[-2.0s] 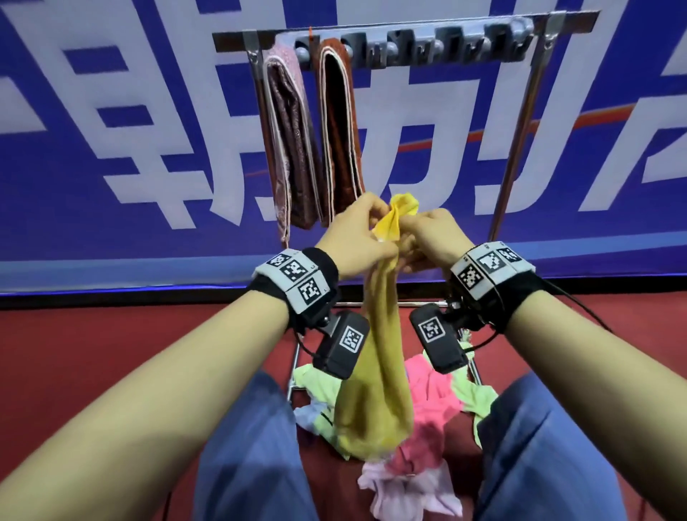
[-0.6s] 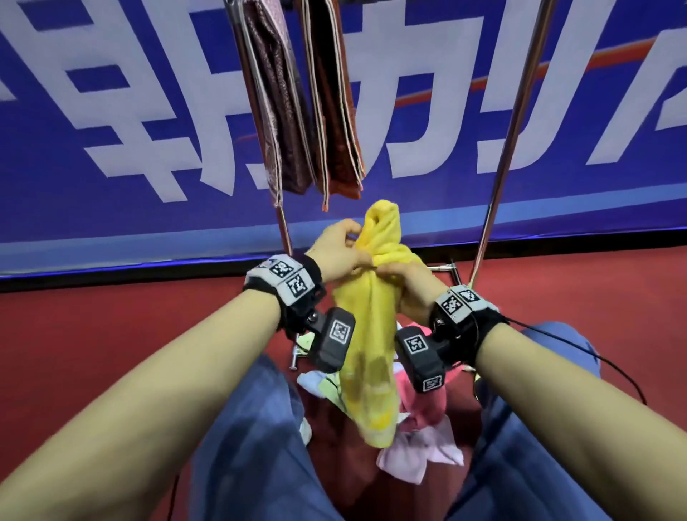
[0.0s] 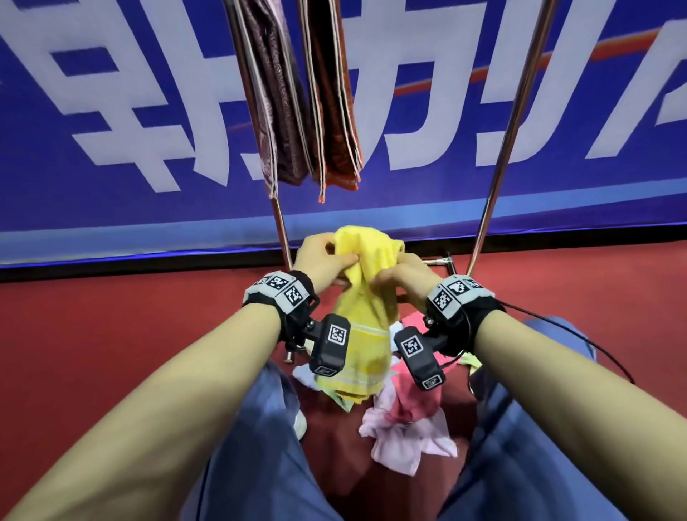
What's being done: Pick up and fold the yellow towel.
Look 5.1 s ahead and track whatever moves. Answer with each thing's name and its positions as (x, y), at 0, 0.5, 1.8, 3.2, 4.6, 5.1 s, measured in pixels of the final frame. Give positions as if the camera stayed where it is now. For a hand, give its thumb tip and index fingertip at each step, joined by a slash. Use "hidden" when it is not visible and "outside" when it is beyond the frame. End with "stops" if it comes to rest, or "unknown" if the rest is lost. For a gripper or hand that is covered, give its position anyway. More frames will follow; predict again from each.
yellow towel: (365, 312) (369, 310) (377, 284) (371, 299) (368, 303) (377, 303)
left hand: (353, 257)/(351, 253) (374, 293)/(371, 290) (327, 204)/(325, 187) (325, 241)/(331, 234) (376, 272)/(377, 268) (381, 287)/(376, 283)
right hand: (367, 287)/(369, 276) (367, 261)/(376, 264) (445, 160)/(439, 165) (426, 245)/(409, 237) (379, 282)/(383, 273) (391, 256)/(393, 258)

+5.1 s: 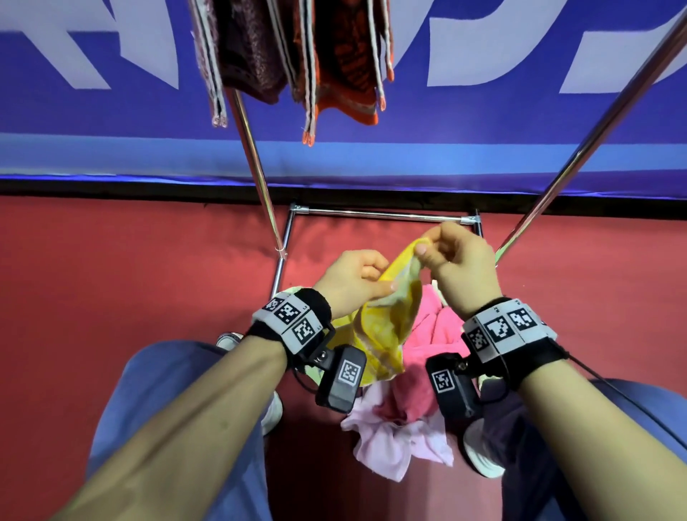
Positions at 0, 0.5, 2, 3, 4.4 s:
yellow towel: (386, 317) (411, 290) (388, 309) (379, 315) (383, 315)
left hand: (394, 290)/(387, 281) (353, 287)/(362, 297) (385, 288)/(402, 290) (393, 266)/(390, 262) (392, 296)/(360, 300)
right hand: (419, 247)/(422, 250) (530, 203)/(532, 205) (433, 250)/(436, 250) (406, 271)/(404, 266) (414, 265)/(412, 261)

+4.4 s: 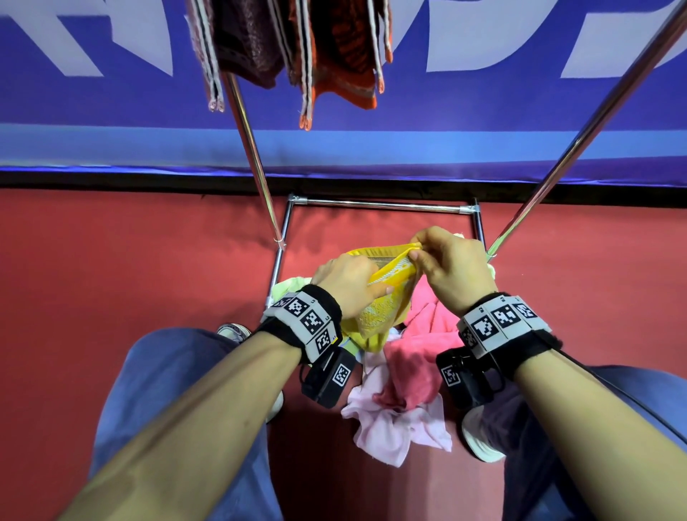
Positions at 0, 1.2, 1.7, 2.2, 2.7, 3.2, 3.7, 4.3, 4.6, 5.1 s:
yellow towel: (382, 303) (379, 303) (382, 298) (377, 305) (391, 219) hidden (388, 273) (374, 294) (363, 383) (453, 477)
left hand: (391, 283)/(359, 288) (393, 258)/(387, 252) (397, 262)/(386, 243) (377, 238)/(375, 223) unknown
right hand: (413, 252)/(412, 248) (395, 261)/(402, 257) (414, 248)/(413, 245) (466, 229)/(459, 229) unknown

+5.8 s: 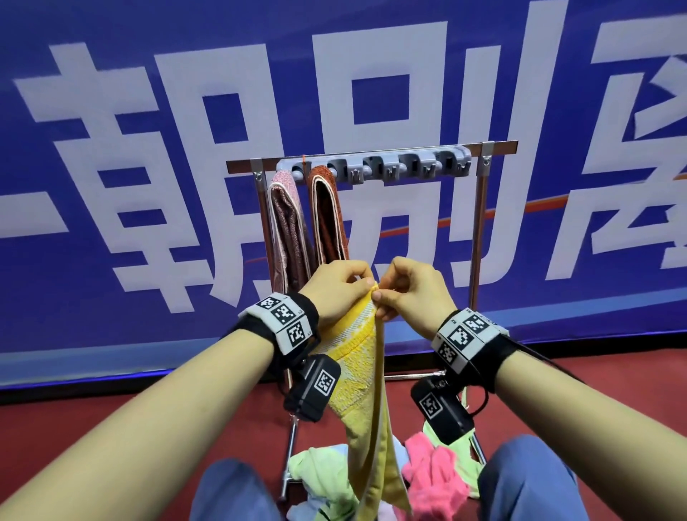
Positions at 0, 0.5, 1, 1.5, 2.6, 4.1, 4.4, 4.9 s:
yellow towel: (363, 397) (383, 403) (392, 395) (394, 406) (393, 417) (374, 414) (375, 410) (378, 401)
left hand: (372, 279)/(371, 293) (360, 312)/(356, 309) (360, 302)/(380, 282) (363, 330)/(392, 330) (367, 304)/(360, 313) (364, 309)/(349, 296) (375, 311)/(364, 292) (376, 291)/(368, 286)
right hand: (377, 293)/(387, 290) (394, 289)/(393, 286) (403, 281)/(401, 274) (402, 286)/(402, 282) (381, 305)/(377, 297) (389, 301)/(390, 293) (381, 295)/(383, 290) (371, 350)/(378, 347)

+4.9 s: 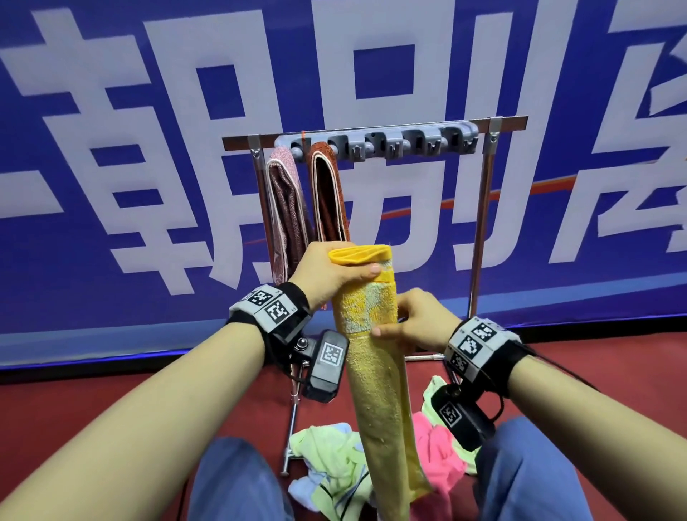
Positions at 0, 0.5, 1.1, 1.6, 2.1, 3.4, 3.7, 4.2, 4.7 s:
yellow towel: (379, 381) (372, 386) (388, 390) (391, 387) (377, 374) (362, 330) (369, 352) (383, 397) (358, 335)
left hand: (377, 271)/(369, 266) (374, 282)/(372, 268) (389, 322)/(387, 290) (373, 301)/(375, 294) (367, 282)/(364, 270) (369, 249)/(365, 266) (360, 253)/(355, 272) (345, 258)/(349, 269) (365, 249)/(357, 273)
right hand: (372, 331)/(379, 328) (366, 337)/(370, 331) (378, 296)/(383, 283) (386, 291)/(376, 294) (377, 284)/(382, 271) (367, 322)/(371, 321) (373, 322)/(376, 320) (359, 342)/(376, 341) (367, 312)/(382, 305)

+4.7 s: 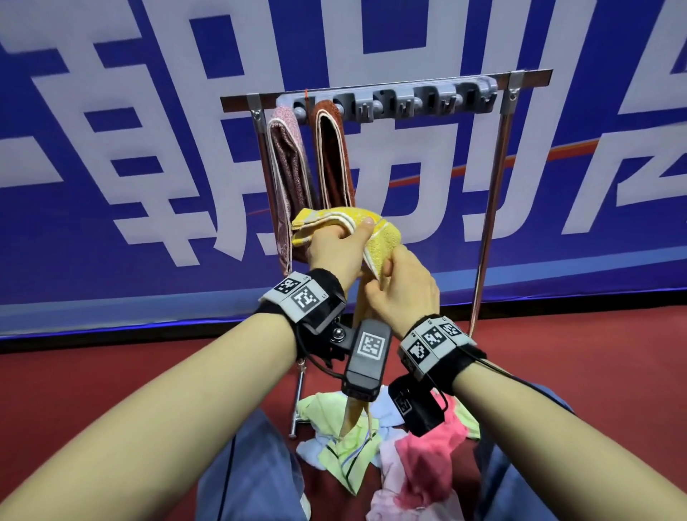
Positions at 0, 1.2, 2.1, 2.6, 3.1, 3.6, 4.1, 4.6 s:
yellow towel: (365, 303) (386, 333) (391, 358) (400, 333) (389, 374) (370, 329) (394, 366) (373, 332)
left hand: (374, 214)/(365, 240) (357, 290)/(371, 263) (374, 268)/(378, 259) (364, 272)/(375, 264) (371, 273)/(378, 265) (367, 265)/(363, 260) (365, 262)/(368, 259) (365, 264)/(372, 262)
right hand: (374, 280)/(390, 273) (383, 262)/(383, 270) (389, 248)/(396, 265) (399, 248)/(405, 259) (377, 288)/(389, 290) (387, 287)/(387, 269) (380, 295)/(370, 258) (395, 271)/(389, 266)

